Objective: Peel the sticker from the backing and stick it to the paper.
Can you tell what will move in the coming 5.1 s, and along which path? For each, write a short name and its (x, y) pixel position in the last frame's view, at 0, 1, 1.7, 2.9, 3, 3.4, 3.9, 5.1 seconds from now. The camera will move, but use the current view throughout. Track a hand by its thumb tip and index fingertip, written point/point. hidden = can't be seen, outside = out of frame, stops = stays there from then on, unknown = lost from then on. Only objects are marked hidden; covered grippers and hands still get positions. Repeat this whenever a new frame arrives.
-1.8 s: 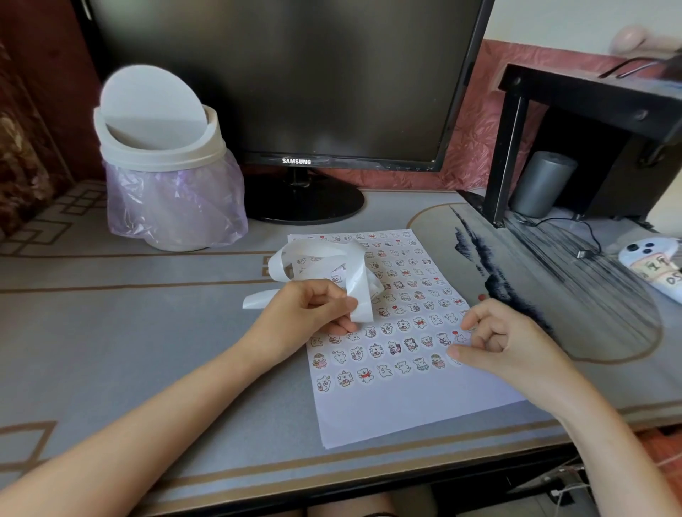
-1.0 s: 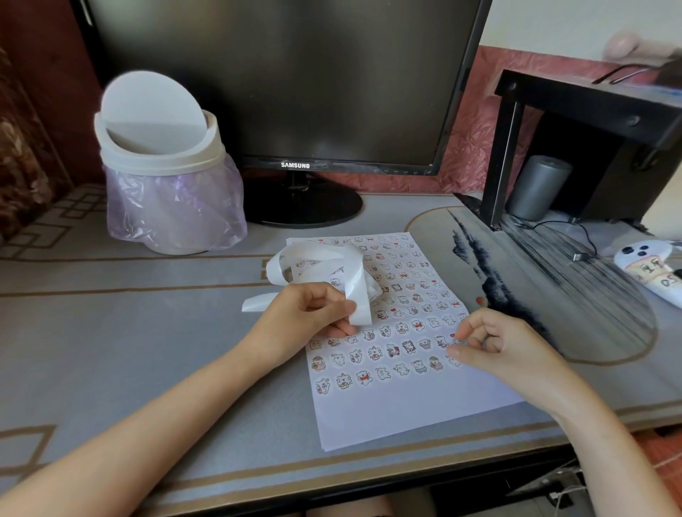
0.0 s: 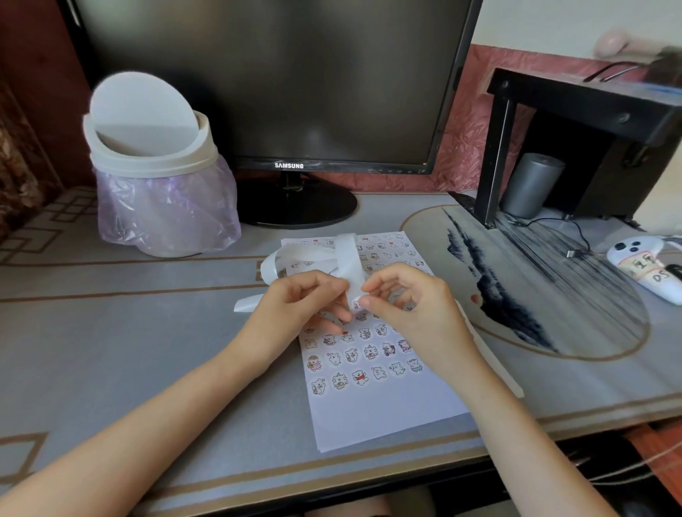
white sticker backing strip: (350, 271) (346, 269) (349, 278) (353, 283) stops
small cartoon sticker: (360, 302) (360, 300) (364, 313) (467, 354) stops
left hand: (344, 285)/(350, 302) (350, 298)/(355, 303) (344, 293)/(345, 304) (348, 303)/(347, 314) stops
right hand: (358, 301)/(364, 293) (361, 299)/(361, 291) (366, 312)/(367, 311) (458, 347)/(464, 348) (458, 348)/(464, 347) (457, 349)/(461, 347) (454, 351)/(463, 347) (456, 328)/(466, 327)

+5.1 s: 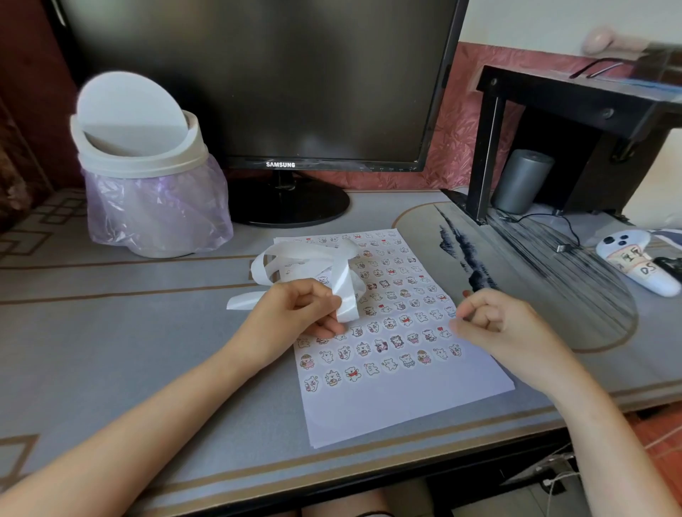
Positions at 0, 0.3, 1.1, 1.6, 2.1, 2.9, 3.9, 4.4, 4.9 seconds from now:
white sticker backing strip: (343, 280) (340, 277) (346, 268) (336, 263) (345, 277) (351, 280) stops
small cartoon sticker: hidden hidden (351, 298) (352, 299) (351, 315) (472, 343) stops
left hand: (340, 299)/(338, 312) (337, 291)/(337, 305) (340, 297)/(346, 300) (343, 302)/(345, 303) (340, 297)/(343, 305) (345, 306)/(345, 317) stops
right hand: (447, 322)/(456, 322) (370, 314)/(380, 296) (351, 298)/(353, 292) (351, 300)/(353, 292) (349, 313)/(353, 310) (467, 336)/(469, 338) (466, 339)/(468, 340) (462, 344)/(469, 339) (457, 337)/(471, 326)

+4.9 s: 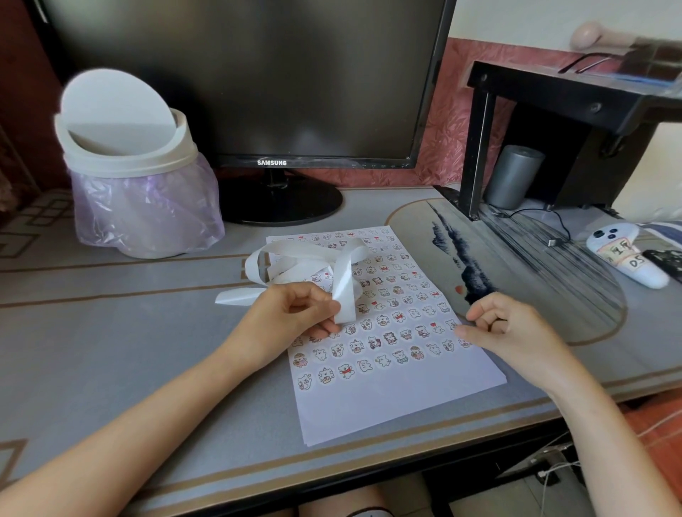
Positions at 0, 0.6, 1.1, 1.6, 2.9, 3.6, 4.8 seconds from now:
white sticker backing strip: (343, 280) (342, 279) (324, 265) (326, 261) (331, 275) stops
small cartoon sticker: hidden hidden (331, 299) (332, 287) (318, 370) (309, 405) (311, 405)
left hand: (338, 304)/(339, 315) (337, 302)/(337, 314) (319, 271)/(321, 284) (325, 277)/(330, 288) (327, 291)/(330, 303) (328, 292)/(329, 308) (329, 293)/(328, 309)
right hand: (450, 332)/(463, 321) (456, 319)/(461, 316) (333, 302)/(338, 285) (332, 286)/(332, 278) (314, 368)/(321, 364) (303, 392)/(310, 393) (301, 390)/(321, 376)

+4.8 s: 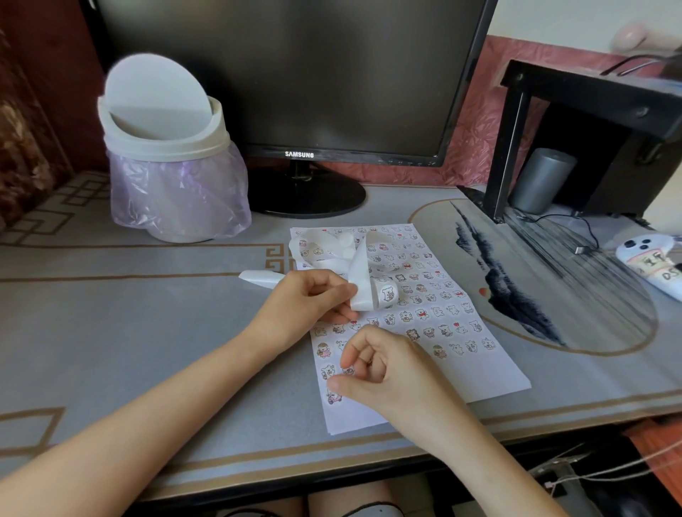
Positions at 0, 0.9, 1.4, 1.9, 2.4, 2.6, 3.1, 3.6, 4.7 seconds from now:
white sticker backing strip: (359, 272) (348, 262) (345, 256) (348, 255) (350, 269) (351, 272) stops
small cartoon sticker: (388, 293) (353, 289) (360, 288) (360, 291) (358, 322) (356, 371) (354, 388) stops
left hand: (354, 286)/(352, 303) (339, 259)/(344, 277) (355, 276)/(352, 287) (356, 280)/(358, 288) (352, 282)/(349, 293) (354, 287)/(349, 298) stops
right hand: (324, 380)/(345, 368) (360, 290)/(363, 282) (363, 287)/(362, 278) (363, 290)/(363, 284) (357, 326)/(362, 326) (349, 365)/(356, 364) (345, 378)/(352, 377) (347, 380)/(354, 379) (349, 369)/(360, 361)

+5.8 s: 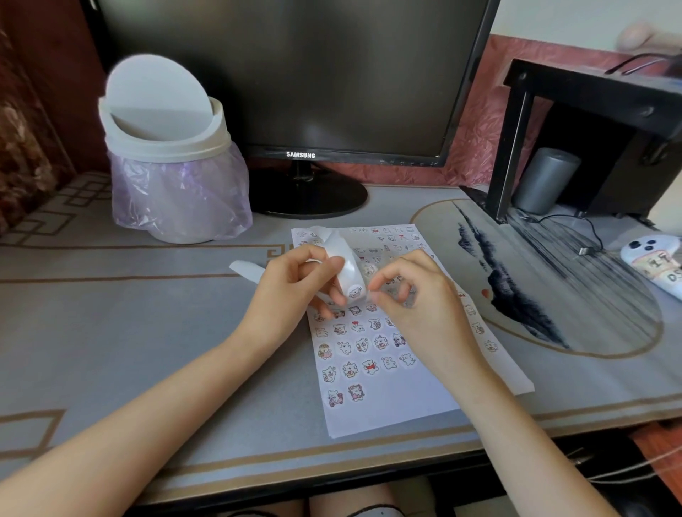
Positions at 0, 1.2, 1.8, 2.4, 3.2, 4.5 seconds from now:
white sticker backing strip: (344, 262) (348, 261) (350, 261) (356, 273) (359, 280) (359, 281)
small cartoon sticker: (356, 291) (362, 286) (361, 292) (369, 311) (377, 387) (376, 388)
left hand: (342, 258)/(340, 273) (354, 279)/(357, 286) (357, 283)/(359, 286) (352, 279)/(354, 289) (355, 292)/(354, 301) (356, 291)/(354, 301)
right hand: (367, 294)/(371, 292) (368, 282)/(365, 273) (362, 287)/(365, 283) (369, 316)/(376, 316) (367, 378)/(376, 380) (364, 372)/(380, 360)

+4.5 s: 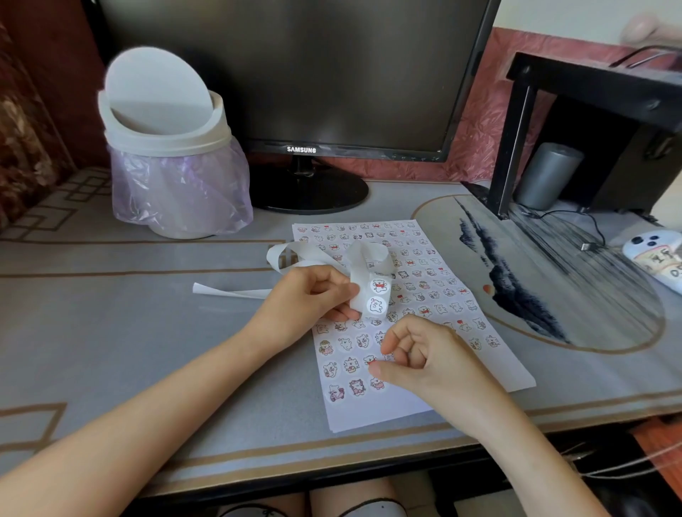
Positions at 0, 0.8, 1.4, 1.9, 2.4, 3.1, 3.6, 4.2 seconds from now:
white sticker backing strip: (360, 276) (354, 268) (357, 263) (353, 260) (358, 263) (362, 277) stops
small cartoon sticker: (376, 305) (359, 295) (363, 285) (366, 286) (365, 294) (396, 364) (398, 377) (398, 378)
left hand: (357, 286)/(355, 296) (347, 263)/(346, 278) (350, 256)/(357, 281) (361, 282)/(363, 287) (360, 283)/(365, 290) (360, 289)/(360, 301) stops
right hand: (365, 367)/(381, 355) (369, 312)/(371, 308) (368, 284)/(369, 275) (372, 286)/(369, 278) (367, 292)/(371, 290) (391, 359)/(397, 357) (391, 371)/(395, 369) (390, 370)/(397, 370)

